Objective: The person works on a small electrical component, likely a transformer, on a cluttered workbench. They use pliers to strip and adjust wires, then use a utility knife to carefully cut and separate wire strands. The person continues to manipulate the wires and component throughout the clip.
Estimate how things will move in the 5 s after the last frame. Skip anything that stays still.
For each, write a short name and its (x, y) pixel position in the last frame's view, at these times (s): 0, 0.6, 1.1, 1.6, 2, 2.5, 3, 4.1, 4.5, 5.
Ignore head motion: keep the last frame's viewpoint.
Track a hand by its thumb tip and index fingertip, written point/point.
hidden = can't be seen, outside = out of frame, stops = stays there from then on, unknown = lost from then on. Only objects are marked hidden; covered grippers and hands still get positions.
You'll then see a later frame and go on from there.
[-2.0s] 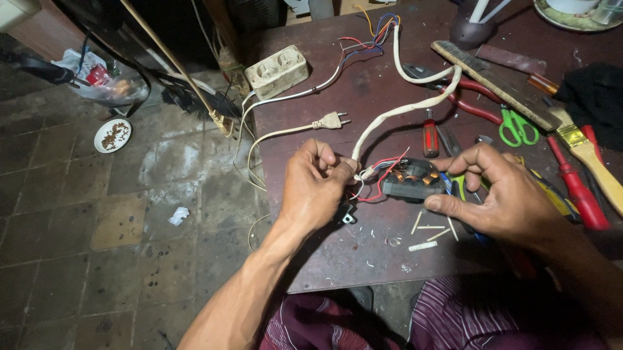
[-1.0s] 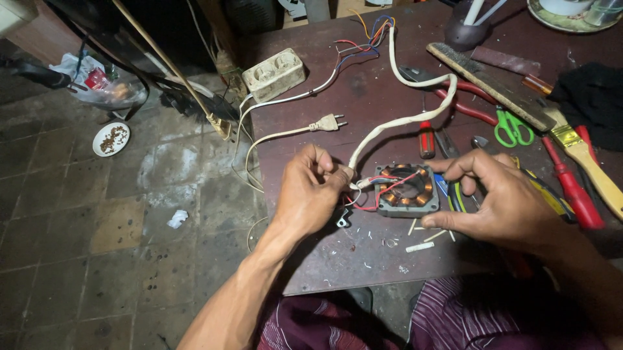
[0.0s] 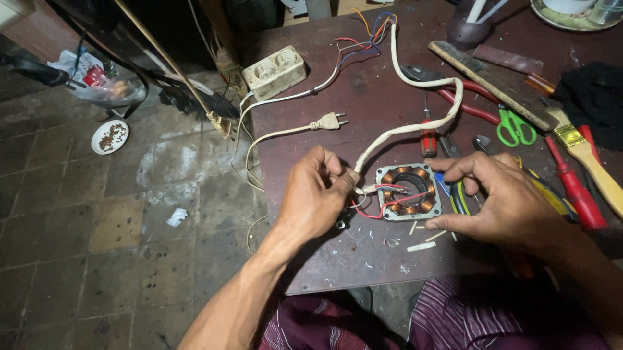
blue utility knife: (452, 200) (452, 200) (452, 200) (452, 200) (452, 200) (452, 200) (458, 197) (476, 189) (484, 185) (463, 179)
left hand: (355, 176)/(337, 177) (358, 177)/(343, 178) (352, 179)/(345, 171) (365, 218)/(365, 195) (367, 214)/(370, 203) (376, 215)/(374, 196) (371, 204)/(370, 193) (359, 202)/(355, 193) (363, 203)/(361, 198) (367, 205)/(364, 198)
right hand: (434, 229)/(455, 183) (435, 229)/(452, 183) (437, 229)/(450, 179) (483, 178)/(488, 167) (539, 173)/(537, 171) (468, 233)/(479, 216) (466, 224)/(489, 214) unknown

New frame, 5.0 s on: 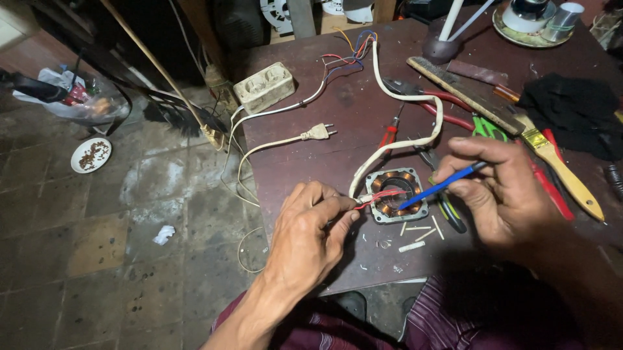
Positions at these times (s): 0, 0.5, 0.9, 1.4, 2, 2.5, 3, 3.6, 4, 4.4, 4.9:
blue utility knife: (443, 185) (436, 188) (434, 188) (429, 183) (429, 185) (427, 182) (449, 189) (434, 208) (428, 217) (449, 210) (467, 190)
right hand: (457, 185)/(461, 147) (450, 195)/(450, 154) (431, 199)/(445, 144) (426, 191)/(441, 131) (426, 196)/(445, 130) (427, 189)/(444, 124) (443, 186)/(467, 141) (405, 207)/(431, 189) (398, 217)/(423, 203) (431, 211)/(465, 193) (462, 196)/(480, 167)

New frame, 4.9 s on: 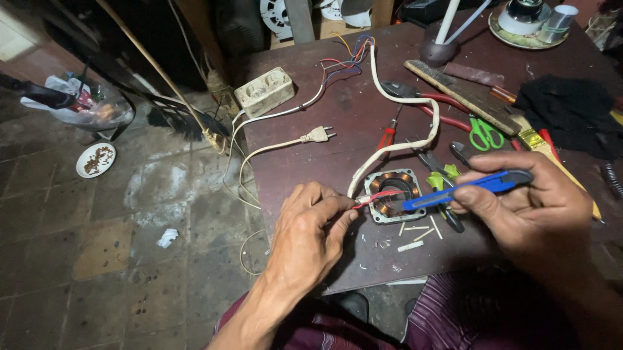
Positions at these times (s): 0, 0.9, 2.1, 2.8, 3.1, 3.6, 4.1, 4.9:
blue utility knife: (463, 190) (456, 223) (449, 201) (430, 199) (429, 201) (443, 200) (434, 194) (431, 194)
right hand: (458, 196)/(475, 166) (466, 234)/(467, 204) (436, 204)/(470, 183) (426, 209)/(444, 184) (424, 211)/(441, 183) (440, 212)/(465, 190) (431, 205)/(448, 181) (430, 205)/(447, 182)

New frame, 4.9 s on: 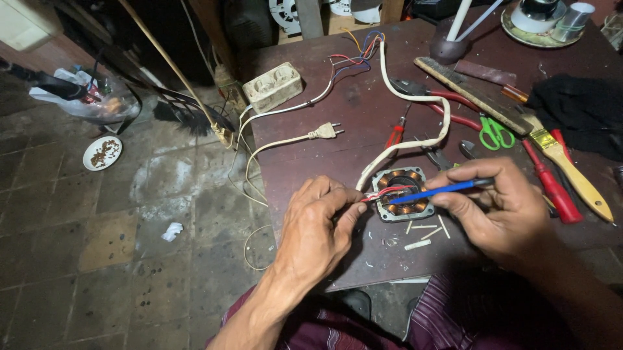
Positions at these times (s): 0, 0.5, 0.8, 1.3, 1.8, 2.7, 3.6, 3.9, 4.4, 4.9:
blue utility knife: (439, 192) (445, 193) (442, 193) (426, 243) (458, 193) (442, 197) (441, 198) (440, 196) (451, 198) (457, 201)
right hand: (438, 202)/(456, 179) (444, 203)/(469, 183) (439, 205)/(462, 184) (428, 241)/(424, 216) (454, 202)/(475, 179) (444, 207)/(464, 193) (439, 206)/(455, 189) (439, 206)/(454, 189) (450, 208)/(476, 197) (454, 211)/(475, 191)

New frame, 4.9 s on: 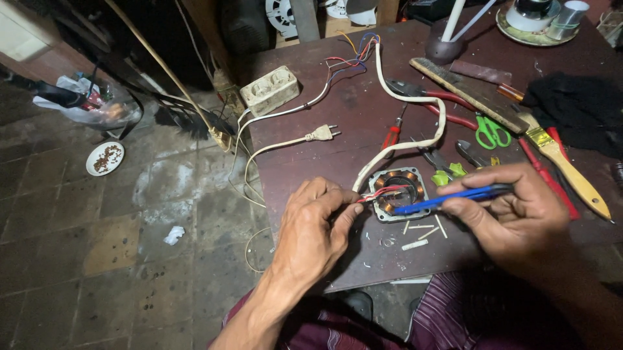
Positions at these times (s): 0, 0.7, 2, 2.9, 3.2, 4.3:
blue utility knife: (452, 199) (432, 203) (442, 208) (440, 212) (444, 213) (429, 253)
right hand: (448, 210)/(469, 189) (429, 207)/(448, 197) (440, 214)/(471, 204) (439, 222)/(467, 214) (445, 221)/(472, 210) (436, 213)/(441, 198)

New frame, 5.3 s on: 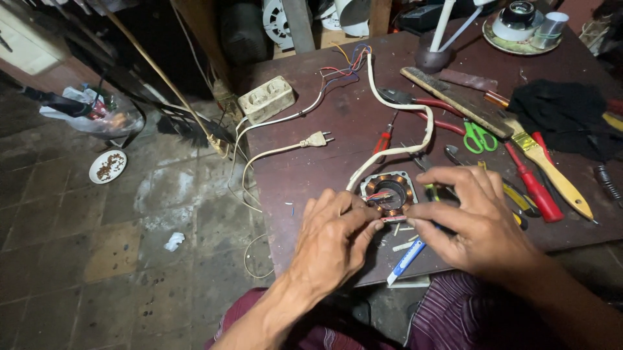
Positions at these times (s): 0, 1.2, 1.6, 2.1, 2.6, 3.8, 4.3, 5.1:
left hand: (383, 224)/(380, 215) (340, 191)/(343, 191) (328, 188)/(329, 186) (328, 189)/(318, 192) (338, 194)/(335, 193) (307, 215)/(308, 206) (321, 187)/(323, 176) (313, 204)/(331, 186)
right hand: (411, 216)/(410, 215) (418, 220)/(421, 213) (444, 198)/(449, 198) (460, 186)/(468, 189) (455, 181)/(454, 174) (456, 179)/(458, 170) (446, 180)/(442, 171) (449, 186)/(447, 178)

